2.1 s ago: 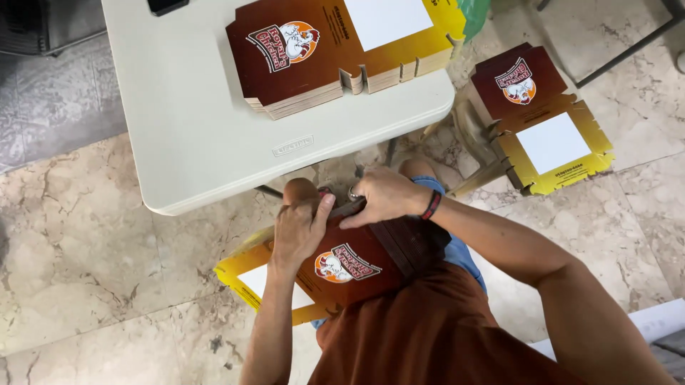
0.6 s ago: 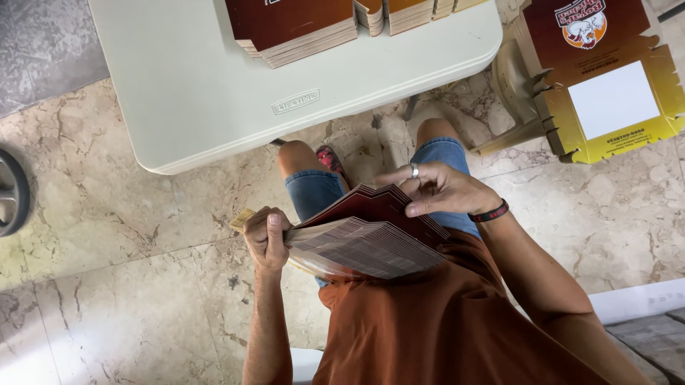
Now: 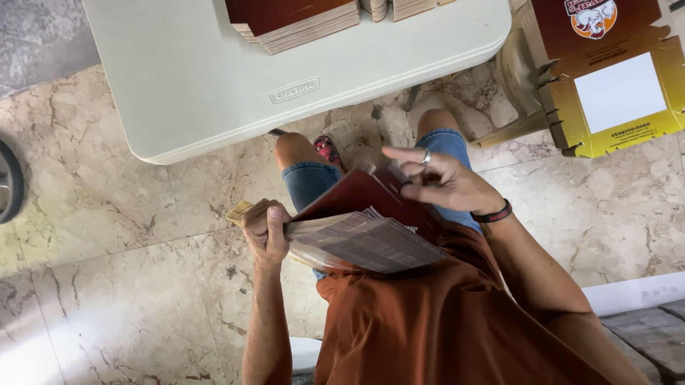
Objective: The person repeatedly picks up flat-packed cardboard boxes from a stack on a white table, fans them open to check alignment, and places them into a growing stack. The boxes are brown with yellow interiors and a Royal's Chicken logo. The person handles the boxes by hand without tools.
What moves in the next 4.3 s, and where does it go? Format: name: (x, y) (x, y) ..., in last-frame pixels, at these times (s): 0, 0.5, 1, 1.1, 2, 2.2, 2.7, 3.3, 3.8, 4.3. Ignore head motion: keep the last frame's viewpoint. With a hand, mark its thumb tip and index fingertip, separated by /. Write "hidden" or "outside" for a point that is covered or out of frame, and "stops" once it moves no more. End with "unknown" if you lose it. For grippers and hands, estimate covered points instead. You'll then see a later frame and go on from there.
stack of flat brown and yellow chicken boxes: (345, 230) (340, 228) (343, 226) (352, 230) (338, 224) (335, 225) (330, 228) stops
right hand: (404, 196)/(380, 167) (406, 229)/(387, 198) (399, 200)/(379, 187) (400, 204)/(377, 201) (397, 235)/(381, 198) (398, 233)/(381, 196) (386, 196)/(373, 180) (386, 231)/(370, 192) (385, 194)/(363, 193) (379, 230)/(364, 195)

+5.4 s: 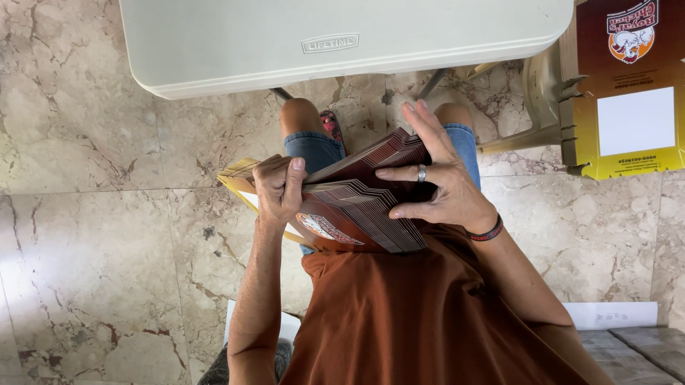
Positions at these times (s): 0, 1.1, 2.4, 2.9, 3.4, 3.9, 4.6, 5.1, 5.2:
left hand: (295, 157)/(301, 187) (298, 156)/(300, 187) (336, 125)/(321, 165) (327, 140)/(322, 180) (326, 141)/(326, 178) (331, 139)/(327, 176) stops
right hand: (386, 215)/(378, 177) (376, 211)/(370, 180) (420, 160)/(402, 155) (403, 206)/(399, 167) (408, 197)/(403, 174) (409, 183)/(395, 179) (401, 211)/(398, 179) stops

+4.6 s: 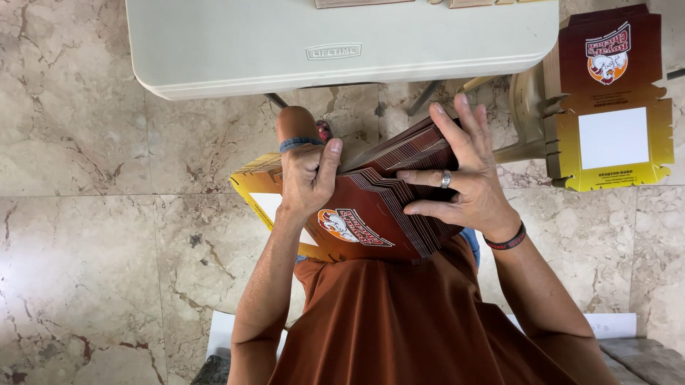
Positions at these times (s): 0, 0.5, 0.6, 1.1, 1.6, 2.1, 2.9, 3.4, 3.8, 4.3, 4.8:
stack of flat brown and yellow chicken boxes: (348, 201) (349, 200) (349, 200) (348, 200) (348, 202) (350, 197) (366, 199) (381, 194) (381, 194) (387, 195) (411, 166)
few flat brown and yellow chicken boxes: hidden hidden hidden hidden hidden hidden (380, 196) (683, 64) (639, 107) (635, 99) (635, 99)
left hand: (336, 142)/(327, 181) (336, 141)/(327, 181) (336, 141)/(326, 181) (338, 143)/(330, 180) (339, 144)/(318, 180) (348, 135)/(326, 171) (426, 153)/(423, 154) outside (373, 134)/(376, 119) (289, 163)/(298, 173) (295, 162)/(287, 150)
right hand: (400, 211)/(399, 180) (400, 209)/(400, 179) (401, 208)/(401, 179) (403, 194)/(391, 183) (397, 212)/(393, 178) (402, 189)/(402, 169) (434, 180)/(463, 137) (563, 215)/(561, 213) (660, 163)/(662, 160) (503, 155)/(486, 161) (514, 154)/(512, 146)

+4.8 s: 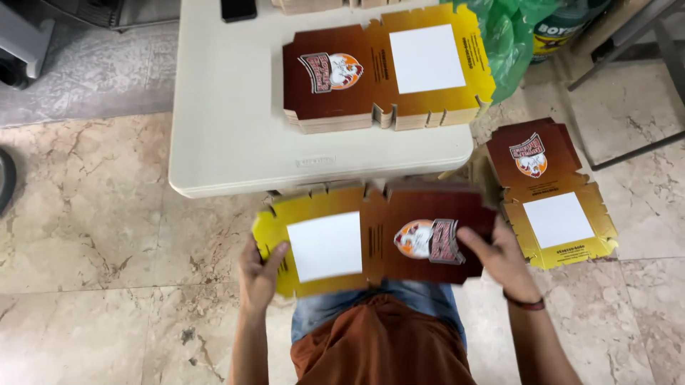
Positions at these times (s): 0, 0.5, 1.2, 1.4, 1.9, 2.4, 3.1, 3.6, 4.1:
stack of flat brown and yellow chicken boxes: (372, 237) (345, 98) (349, 108) (344, 94) (367, 27) (379, 58) (382, 64) (383, 63) (383, 69)
left hand: (286, 241)/(280, 232) (245, 110)/(230, 90) (239, 136)/(220, 116) (232, 131)/(220, 119) (256, 34)/(258, 24) (281, 60)/(284, 53) (291, 61)/(271, 63) (333, 19)/outside outside/(414, 19)
right hand: (456, 227)/(455, 222) (453, 89)/(466, 74) (470, 129)/(479, 116) (473, 113)/(484, 101) (488, 5)/outside (478, 39)/(488, 37) (461, 38)/(502, 49) (503, 92)/(509, 93) (469, 103)/(469, 110)

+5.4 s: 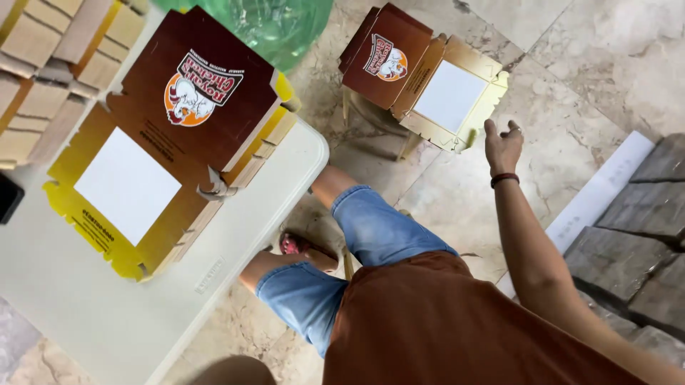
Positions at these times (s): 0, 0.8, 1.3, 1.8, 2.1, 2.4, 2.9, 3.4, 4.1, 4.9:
stack of flat brown and yellow chicken boxes: (418, 83) (418, 83) (418, 83) (418, 83) (418, 83) (418, 83) (418, 83) (421, 76) (424, 74) (428, 66)
right hand: (486, 122)/(510, 124) (469, 132)/(476, 132) (456, 128)/(470, 133) (461, 140)/(471, 145) (452, 144)/(455, 148) (456, 142)/(470, 136) (461, 138)/(480, 129) (471, 114)/(481, 123) (463, 103)/(480, 110) (477, 81)/(473, 89)

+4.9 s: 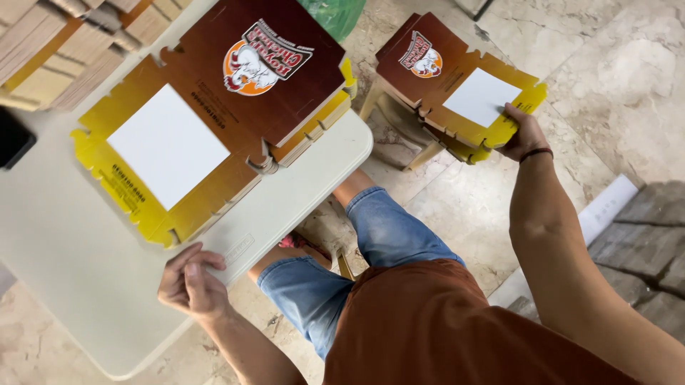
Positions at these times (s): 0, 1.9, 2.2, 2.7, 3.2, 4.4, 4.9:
stack of flat brown and yellow chicken boxes: (458, 83) (185, 279) (189, 255) (172, 248) (183, 235) (327, 296) (319, 295)
left hand: (193, 263)/(199, 246) (122, 346)/(103, 286) (124, 327)/(137, 276) outside (92, 337)/(29, 325) (277, 304)/(271, 290) (273, 313)/(271, 306)
right hand: (502, 105)/(496, 112) (327, 180)/(305, 134) (310, 177)/(290, 136) (292, 162)/(260, 110) (273, 174)/(256, 112) (317, 242)/(310, 208) (306, 234)/(337, 218)

